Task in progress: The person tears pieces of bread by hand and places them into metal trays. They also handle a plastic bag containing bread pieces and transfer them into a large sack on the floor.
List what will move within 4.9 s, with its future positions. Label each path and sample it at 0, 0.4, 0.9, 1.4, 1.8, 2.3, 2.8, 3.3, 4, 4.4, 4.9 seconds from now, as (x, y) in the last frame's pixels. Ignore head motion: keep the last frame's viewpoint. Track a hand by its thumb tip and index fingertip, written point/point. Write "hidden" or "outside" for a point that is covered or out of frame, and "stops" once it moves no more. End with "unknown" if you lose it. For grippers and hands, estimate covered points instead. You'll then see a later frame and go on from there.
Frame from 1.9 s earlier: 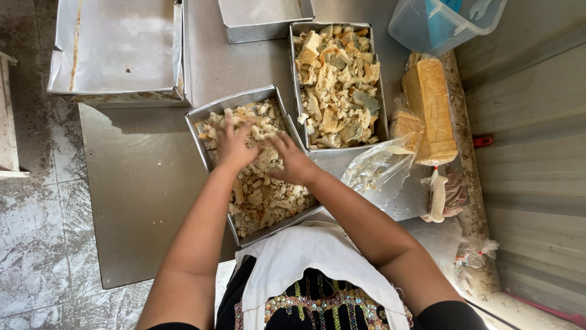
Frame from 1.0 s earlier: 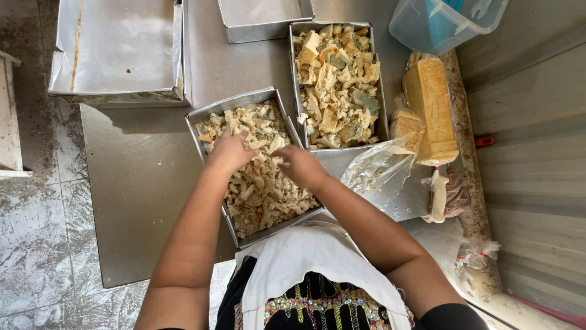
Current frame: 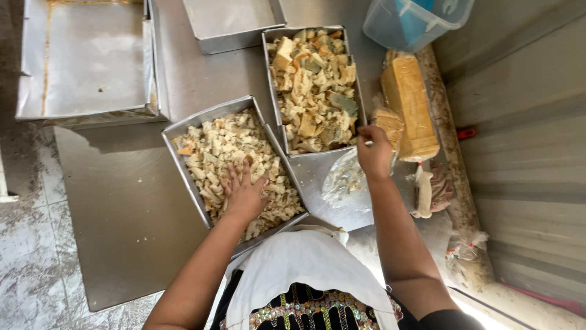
clear plastic bread bag: (359, 167) (363, 163) (383, 178) (266, 159) (251, 168) (251, 180) (243, 179) (241, 161) (239, 201) (242, 190) (275, 206)
short stack of bread slices: (389, 126) (389, 126) (384, 157) (273, 132) (251, 141) (252, 141) (246, 166) (250, 176) (246, 186) (257, 193) (270, 205)
left hand: (270, 202)/(269, 174) (346, 187)/(346, 158) (358, 167)/(369, 150) (244, 152)/(236, 141) (232, 166)/(220, 142) (235, 152)/(235, 145) (194, 141)/(194, 140) (191, 125)/(197, 125) (218, 171)/(218, 167) (216, 171)/(211, 168) (258, 198)/(249, 198)
right hand: (359, 134)/(361, 126) (382, 163)/(387, 162) (421, 173)/(416, 158) (314, 164)/(316, 166) (263, 170)/(268, 145) (253, 164)/(248, 142) (297, 146)/(293, 142) (302, 131)/(297, 131) (262, 188)/(259, 183) (273, 179)/(273, 174) (287, 208)/(298, 197)

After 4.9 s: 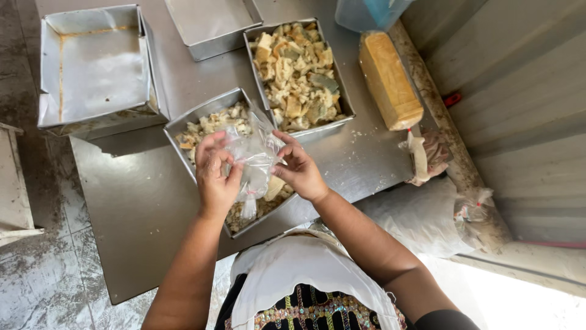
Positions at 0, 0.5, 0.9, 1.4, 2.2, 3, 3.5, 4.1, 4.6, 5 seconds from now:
clear plastic bread bag: (254, 160) (407, 182) (532, 212) hidden hidden hidden hidden hidden hidden hidden
short stack of bread slices: (270, 183) (270, 183) (270, 183) (270, 183) (270, 183) (240, 164) (240, 159) hidden hidden hidden
large plain white sack: (417, 220) (417, 220) (417, 220) (425, 214) (438, 183) stops
left hand: (241, 160)/(230, 159) (410, 194)/(418, 179) (461, 224)/(448, 212) (435, 253)/(425, 253) (319, 198)/(321, 188) (259, 186)/(245, 166) (239, 184)/(237, 171) (233, 181)/(222, 165) (263, 192)/(246, 162) (244, 175)/(248, 159)
right hand: (270, 168)/(278, 155) (401, 186)/(411, 174) (519, 219)/(529, 216) (440, 226)/(441, 209) (412, 208)/(412, 196) (263, 193)/(248, 170) (263, 184)/(255, 169) (275, 195)/(255, 172) (276, 178)/(262, 166) (271, 188)/(269, 170)

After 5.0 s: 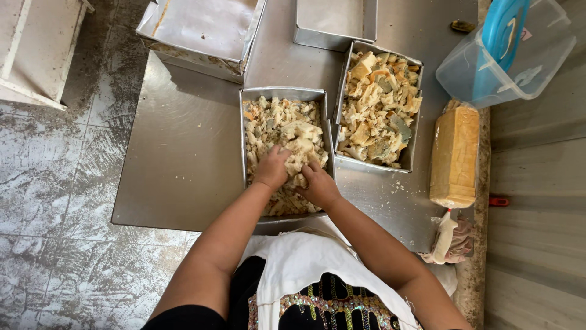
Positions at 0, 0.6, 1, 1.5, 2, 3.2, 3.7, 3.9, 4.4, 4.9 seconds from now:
left hand: (278, 165)/(289, 154) (285, 192)/(282, 159) (273, 174)/(280, 155) (285, 155)/(273, 145) (285, 156)/(282, 141) (287, 139)/(280, 126) (296, 130)/(288, 136) (291, 177)/(286, 150) (273, 152)/(284, 144) (290, 164)/(271, 179)
right hand: (297, 191)/(303, 175) (300, 183)/(289, 142) (293, 170)/(289, 152) (287, 147)/(296, 142) (286, 177)/(297, 146) (312, 165)/(303, 149) (294, 156)/(302, 153) (289, 192)/(294, 154) (300, 174)/(298, 153) (299, 157)/(304, 168)

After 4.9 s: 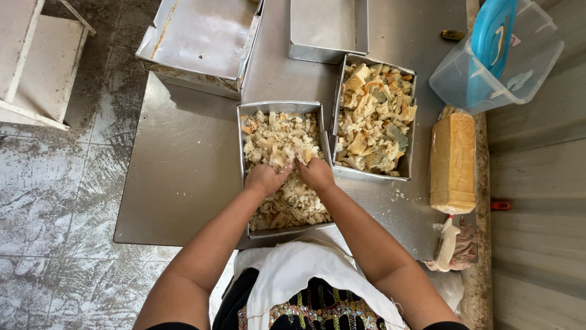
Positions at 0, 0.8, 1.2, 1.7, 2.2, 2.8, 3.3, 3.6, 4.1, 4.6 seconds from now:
left hand: (288, 170)/(270, 186) (290, 170)/(283, 154) (287, 173)/(285, 148) (269, 141)/(271, 124) (292, 132)/(281, 137) (271, 183)/(276, 181) (270, 179)/(277, 170) (278, 177)/(281, 168) (281, 175)/(282, 156) (295, 186)/(285, 170)
right hand: (297, 163)/(302, 174) (298, 155)/(304, 154) (294, 155)/(299, 137) (299, 157)/(284, 135) (284, 153)/(299, 153) (283, 198)/(282, 174) (287, 185)/(295, 183) (296, 181)/(295, 173) (300, 195)/(301, 188) (422, 193)/(460, 176)

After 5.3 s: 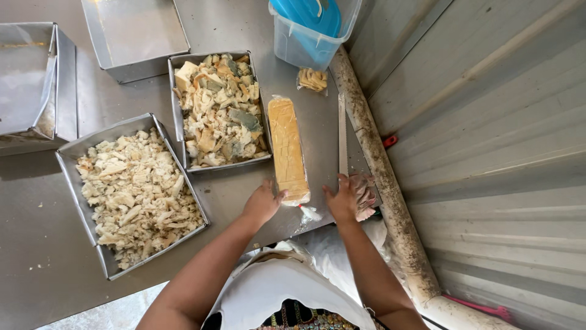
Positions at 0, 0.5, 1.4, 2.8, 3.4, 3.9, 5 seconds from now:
long wrapped bread loaf: (287, 151) (288, 148) (297, 157) (272, 177) stops
long knife with white handle: (343, 151) (336, 177) (326, 182) (323, 164) (323, 164) hidden hidden
small clear packet of bread pieces: (312, 80) (312, 80) (312, 80) (282, 122) (172, 267) (72, 322) outside
left hand: (286, 192)/(271, 183) (291, 183)/(281, 177) (289, 195)/(290, 196) (229, 172)/(223, 160) (149, 271)/(143, 271) outside/(31, 324) outside
right hand: (322, 187)/(341, 173) (334, 198)/(339, 199) (328, 201)/(325, 202) (300, 104)/(304, 107) (163, 258)/(159, 253) (63, 312)/(60, 310) outside

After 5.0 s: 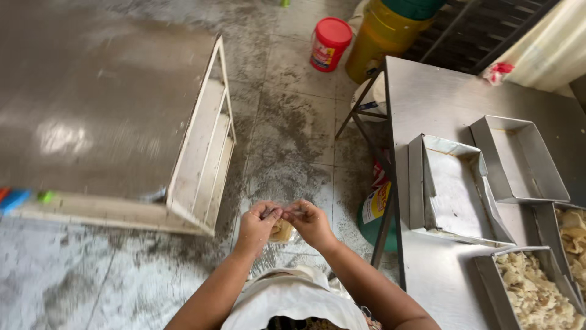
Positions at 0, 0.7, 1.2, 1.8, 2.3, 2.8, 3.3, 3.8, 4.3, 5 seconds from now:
small clear packet of bread pieces: (281, 228) (317, 141) (354, 88) (359, 19) (344, 33) (357, 36) (378, 71) (384, 120) (343, 196) (349, 209)
left hand: (279, 209)/(278, 208) (315, 118)/(318, 122) (354, 62)/(356, 66) (367, 8)/(362, 3) (345, 21)/(347, 18) (362, 16)/(366, 17) (390, 53)/(392, 61) (396, 104)/(399, 111) (364, 184)/(368, 185) (348, 208)/(347, 204)
right hand: (286, 216)/(286, 211) (323, 126)/(324, 125) (361, 60)/(362, 60) (369, 6)/(370, 8) (350, 18)/(351, 18) (365, 34)/(364, 36) (390, 78)/(387, 77) (395, 133)/(394, 132) (355, 203)/(353, 201) (361, 216)/(358, 213)

